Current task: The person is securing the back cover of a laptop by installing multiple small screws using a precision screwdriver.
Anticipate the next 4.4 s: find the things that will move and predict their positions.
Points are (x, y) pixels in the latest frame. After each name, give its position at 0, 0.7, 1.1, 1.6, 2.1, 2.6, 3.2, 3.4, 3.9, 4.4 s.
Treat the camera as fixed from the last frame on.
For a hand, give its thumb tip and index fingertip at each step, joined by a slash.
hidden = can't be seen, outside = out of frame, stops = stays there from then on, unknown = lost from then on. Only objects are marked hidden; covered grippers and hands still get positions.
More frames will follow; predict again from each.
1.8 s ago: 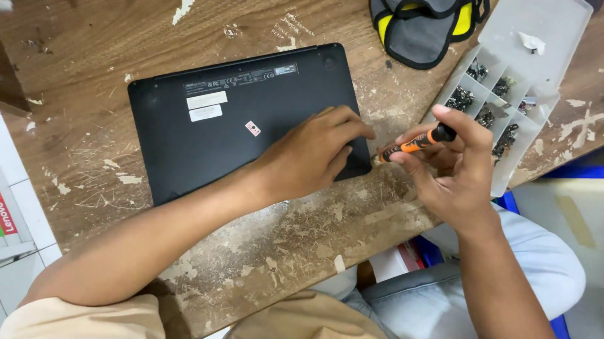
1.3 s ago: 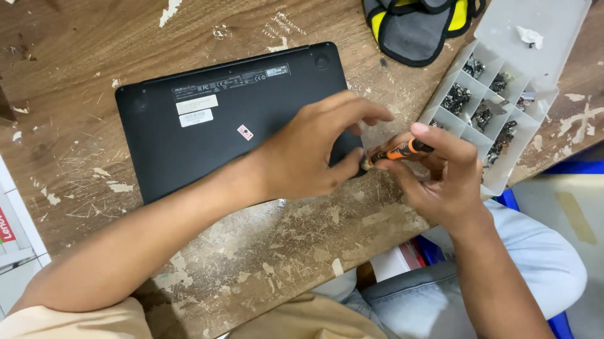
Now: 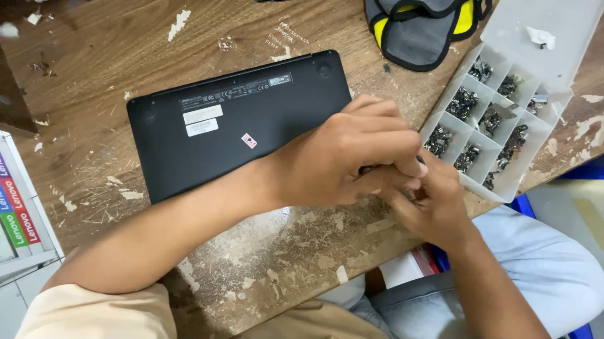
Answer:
orange and black precision screwdriver: (392, 168) (389, 176) (479, 170) (574, 152) (564, 170) (518, 182) (535, 191) (523, 190) (498, 187) (511, 183)
left hand: (417, 173)/(399, 174) (414, 191)/(408, 186) (393, 172)/(418, 129) (396, 207)/(433, 143) (399, 193)/(388, 182) (392, 201)/(408, 170) (393, 197)/(404, 172) (393, 197)/(403, 174) (394, 194)/(402, 173) (396, 201)/(401, 172)
right hand: (383, 181)/(404, 186) (389, 177)/(400, 183) (433, 178)/(452, 163) (524, 150)/(543, 144) (512, 171)/(538, 161) (475, 185)/(499, 176) (498, 183)/(514, 174) (489, 186)/(507, 181) (465, 187)/(483, 172) (475, 183)/(510, 165)

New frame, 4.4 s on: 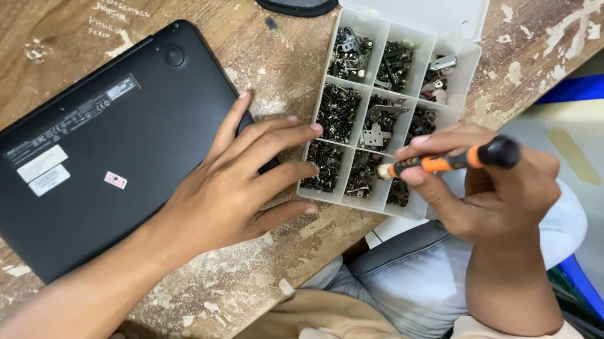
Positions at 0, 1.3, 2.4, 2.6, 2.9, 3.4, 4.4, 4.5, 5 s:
orange and black precision screwdriver: (445, 163) (491, 108) (402, 164) (354, 189) (293, 197) (283, 200) (251, 194) (233, 213) (221, 210)
left hand: (316, 209)/(312, 174) (371, 190)/(365, 181) (290, 271)/(280, 270) (235, 263)/(224, 267) (196, 259)/(182, 265) (200, 254)/(181, 263) (178, 240)/(179, 249) (188, 241)/(183, 245) (167, 222)/(168, 214)
right hand: (405, 168)/(441, 140) (460, 119)/(468, 94) (383, 175)/(402, 138) (328, 199)/(358, 166) (264, 204)/(295, 176) (255, 204)/(285, 180) (221, 197)/(249, 180) (212, 221)/(223, 202) (209, 219)/(210, 197)

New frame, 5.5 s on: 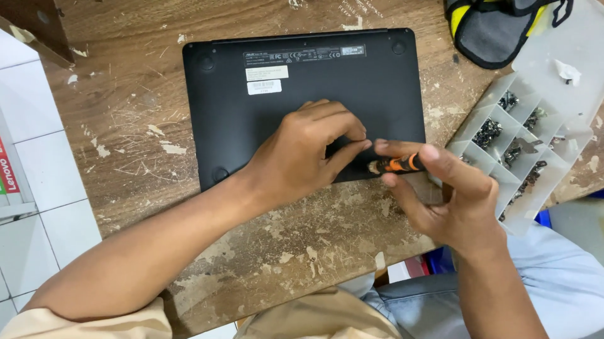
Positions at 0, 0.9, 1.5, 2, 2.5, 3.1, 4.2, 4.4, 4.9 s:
orange and black precision screwdriver: (401, 165) (415, 161) (416, 159) (401, 164) (414, 160) (413, 164) (483, 151) (481, 152) (495, 157)
left hand: (366, 144)/(355, 146) (345, 98)/(329, 106) (350, 110)/(334, 117) (350, 114)/(334, 121) (352, 116)/(332, 123) (353, 117)/(332, 122) (379, 169)/(379, 163) (376, 170)/(376, 166) (370, 166)/(373, 164)
right hand: (389, 180)/(427, 154) (386, 161)/(454, 158) (397, 176)/(458, 154) (391, 185)/(429, 162) (385, 177)/(455, 154) (382, 175)/(451, 160) (451, 153)/(555, 130) (444, 157)/(537, 132) (460, 158)/(561, 139)

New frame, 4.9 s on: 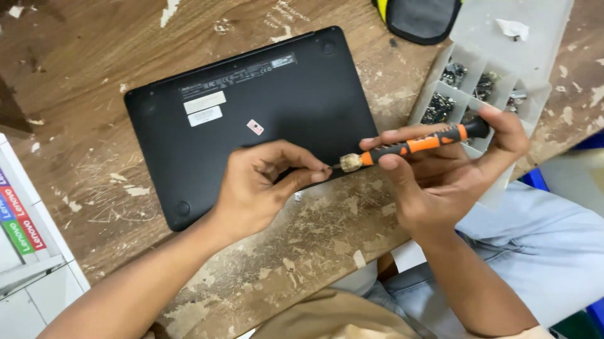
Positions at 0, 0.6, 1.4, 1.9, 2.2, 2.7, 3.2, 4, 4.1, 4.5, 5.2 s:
orange and black precision screwdriver: (417, 145) (419, 155) outside (577, 149) (603, 140) (596, 144) outside (556, 153) (558, 153) (580, 148) (563, 145)
left hand: (318, 172)/(320, 170) (327, 178)/(327, 164) (435, 158)/(440, 165) (432, 157)/(444, 156) (431, 199)/(450, 163) (427, 187)/(450, 167) (438, 188)/(446, 154) (437, 187)/(445, 153) (437, 188)/(445, 154) (435, 187)/(444, 153) (437, 223)/(475, 175)
right hand: (389, 151)/(470, 117) (387, 166)/(480, 137) (571, 149)/outside (545, 160)/outside (577, 135)/outside (568, 139)/outside (589, 155)/outside (525, 146)/(565, 146) (529, 144)/(567, 145) (547, 141)/(599, 143) (550, 142)/(591, 131)

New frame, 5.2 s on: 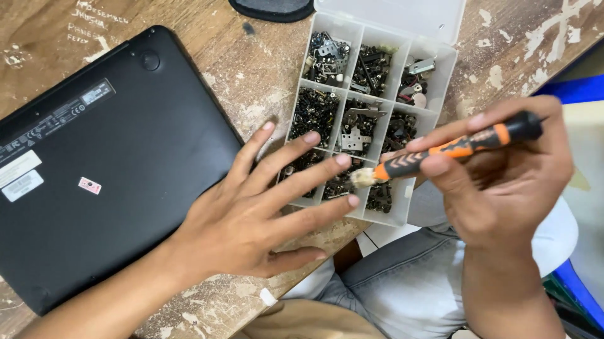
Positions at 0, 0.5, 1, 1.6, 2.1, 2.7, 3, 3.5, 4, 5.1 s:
orange and black precision screwdriver: (448, 152) (505, 157) (495, 169) (465, 177) (428, 192) (399, 176) (386, 178) (371, 177) (442, 140) (435, 131)
clear plastic screw organizer box: (360, 127) (360, 127) (357, 127) (365, 129) (385, 137) stops
left hand: (331, 253)/(355, 199) (329, 241)/(343, 201) (334, 228)/(285, 173) (323, 232)/(296, 178) (333, 245)/(317, 194) (327, 244)/(321, 197) (330, 246)/(317, 200) (339, 246)/(311, 199) (326, 224)/(323, 186) (326, 215)/(324, 187)
right hand: (429, 151)/(483, 126) (506, 152)/(546, 130) (487, 164)/(535, 144) (454, 172)/(506, 159) (414, 191)/(449, 162) (383, 184)/(405, 141) (370, 185)/(389, 140) (357, 186)/(371, 144) (426, 143)/(460, 108) (423, 130)/(459, 106)

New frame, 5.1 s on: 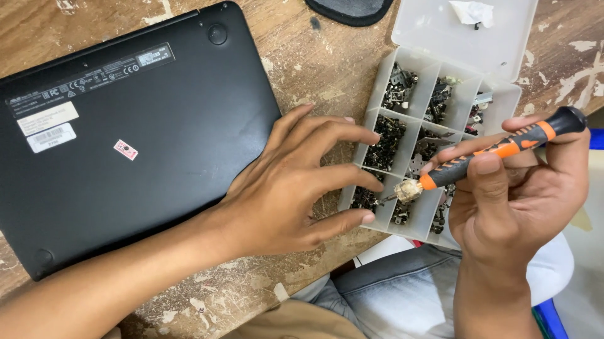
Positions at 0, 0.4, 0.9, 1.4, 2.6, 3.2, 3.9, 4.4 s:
orange and black precision screwdriver: (493, 153) (490, 153) (485, 152) (484, 149) (566, 194) (554, 219) (476, 205) (525, 189)
left hand: (371, 218)/(375, 190) (374, 219)/(375, 203) (381, 223)/(380, 195) (380, 211)/(373, 198) (369, 204)/(370, 198) (371, 264)/(353, 226) (380, 255)/(362, 205) (386, 230)/(390, 186)
right hand: (486, 151)/(517, 134) (486, 147)/(514, 132) (484, 145)/(509, 129) (482, 144)/(509, 129) (559, 190)/(603, 172) (532, 214)/(586, 200) (442, 193)/(499, 200) (497, 181)/(546, 170)

